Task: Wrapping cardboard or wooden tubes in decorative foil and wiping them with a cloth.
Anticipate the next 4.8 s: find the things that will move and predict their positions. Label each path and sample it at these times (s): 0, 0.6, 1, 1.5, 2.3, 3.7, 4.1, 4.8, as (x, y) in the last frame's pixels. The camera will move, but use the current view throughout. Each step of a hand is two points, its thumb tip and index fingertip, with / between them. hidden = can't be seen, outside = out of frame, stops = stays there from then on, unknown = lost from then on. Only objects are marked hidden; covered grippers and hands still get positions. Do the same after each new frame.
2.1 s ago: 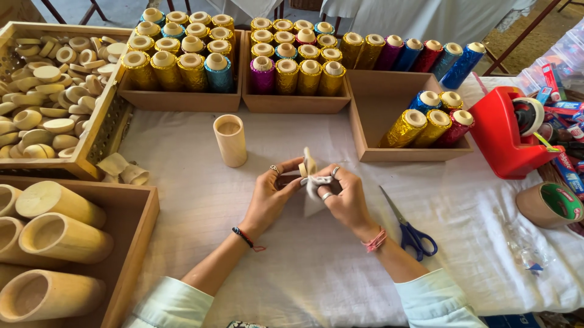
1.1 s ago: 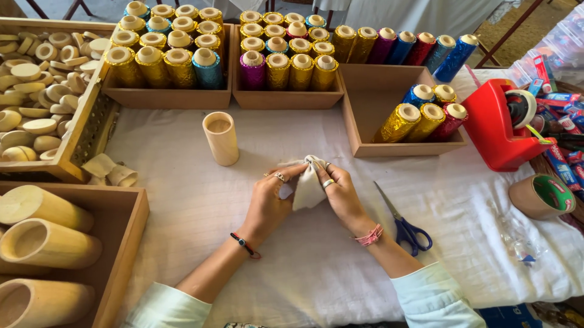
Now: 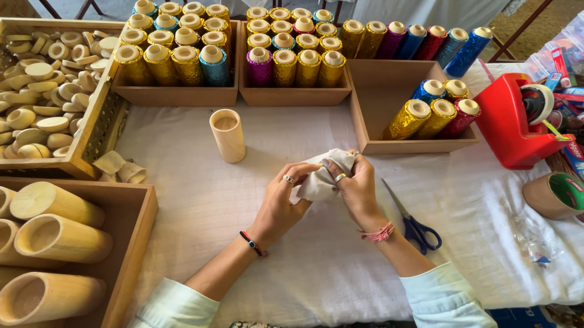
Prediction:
off-white wiping cloth: (324, 176) (328, 174) (323, 176) (316, 173) (314, 157) (309, 161) (304, 164) (323, 179)
left hand: (312, 197)/(316, 165) (314, 197)/(305, 162) (313, 195)/(311, 162) (307, 187)/(306, 160) (291, 166)/(303, 162) (289, 165)/(296, 155) (288, 165)/(295, 157) (297, 169)/(303, 158)
right hand: (327, 161)/(333, 162) (331, 160)/(343, 155) (323, 167)/(335, 158) (323, 175)/(327, 159) (318, 184)/(307, 170) (312, 187)/(301, 166) (314, 186)/(305, 164) (319, 171)/(315, 173)

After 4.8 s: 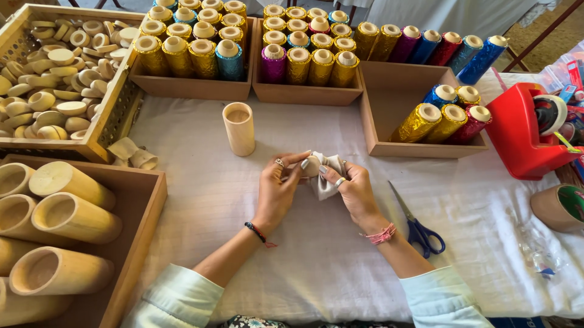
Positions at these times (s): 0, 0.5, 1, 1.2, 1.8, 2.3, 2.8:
off-white wiping cloth: (328, 177) (330, 178) (327, 179) (326, 187) (318, 165) (331, 186) (320, 170)
small round wooden cap: (310, 167) (316, 167) (314, 171) (320, 174) (301, 163) (316, 166) hidden
left hand: (303, 166)/(309, 155) (317, 180)/(313, 163) (318, 185)/(317, 159) (317, 188)/(324, 159) (296, 163)/(308, 168) (314, 176)/(316, 157) (305, 167)/(314, 159)
right hand: (324, 169)/(320, 170) (331, 165)/(325, 176) (320, 170)/(319, 174) (324, 164)/(319, 174) (330, 178)/(318, 162) (334, 173)/(321, 172) (328, 169)/(324, 154)

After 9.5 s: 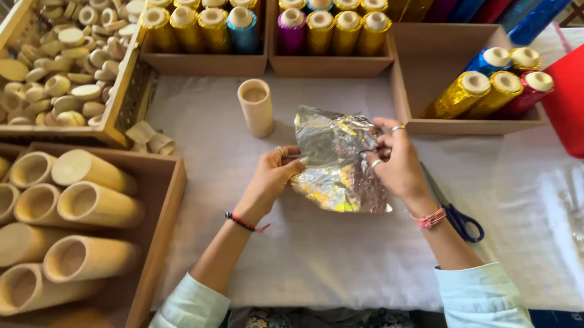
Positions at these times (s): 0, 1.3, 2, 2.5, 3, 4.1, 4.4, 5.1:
gold and silver foil sheet: (339, 162) (312, 205) (329, 223) (323, 207) (322, 215) (324, 199) (322, 195) (351, 253)
left hand: (305, 161)/(310, 154) (300, 163)/(301, 149) (317, 175)/(321, 159) (316, 174)/(317, 159) (322, 180)/(326, 168) (309, 171)/(306, 154) (314, 175)/(307, 151) (336, 195)/(331, 171)
right hand: (365, 156)/(373, 125) (331, 186)/(333, 143) (340, 176)/(341, 155) (337, 177)/(346, 155) (339, 179)/(341, 165) (348, 182)/(349, 176) (481, 155)/(481, 151) (530, 181)/(536, 181)

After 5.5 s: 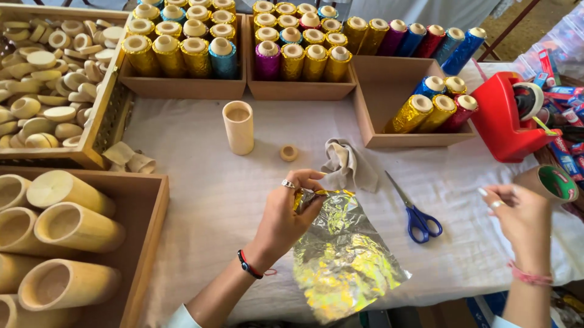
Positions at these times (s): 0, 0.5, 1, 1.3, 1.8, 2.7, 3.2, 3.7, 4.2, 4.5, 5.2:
gold and silver foil sheet: (345, 253) (342, 256) (340, 252) (344, 248) (341, 252) (333, 221) (333, 213) (325, 211) (319, 220) (327, 208) (326, 226)
left hand: (323, 200)/(316, 176) (324, 201)/(318, 177) (322, 202)/(318, 179) (323, 202)/(317, 180) (321, 199)/(315, 177) (323, 193)/(317, 170) (322, 194)/(318, 169) (316, 193)/(312, 171) (308, 177)/(310, 168) (320, 191)/(308, 159) (307, 194)/(309, 167)
right hand: (484, 191)/(486, 190) (493, 210)/(495, 205) (481, 229)/(489, 224) (488, 231)/(495, 232) (491, 226)/(490, 214) unknown

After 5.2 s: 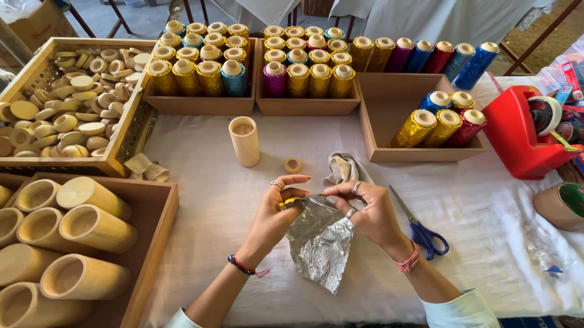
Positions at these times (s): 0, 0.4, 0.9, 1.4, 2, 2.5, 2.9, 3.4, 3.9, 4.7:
gold and silver foil sheet: (319, 239) (313, 244) (311, 243) (308, 245) (312, 244) (312, 244) (307, 242) (315, 218) (307, 231) (314, 243)
left hand: (302, 206)/(305, 180) (297, 202)/(308, 182) (311, 205)/(310, 182) (313, 210)/(311, 174) (313, 215)/(309, 173) (310, 214)/(304, 170) (312, 214)/(309, 177) (311, 220)/(309, 216) (309, 219)/(314, 193) (313, 206)/(314, 202)
right hand: (335, 199)/(329, 191) (333, 199)/(332, 195) (330, 203)/(331, 187) (333, 204)/(336, 195) (330, 206)/(329, 198) (338, 199)/(339, 191) (331, 207)/(330, 198) (332, 207)/(337, 204) (327, 209)/(329, 204) (334, 212)/(336, 208)

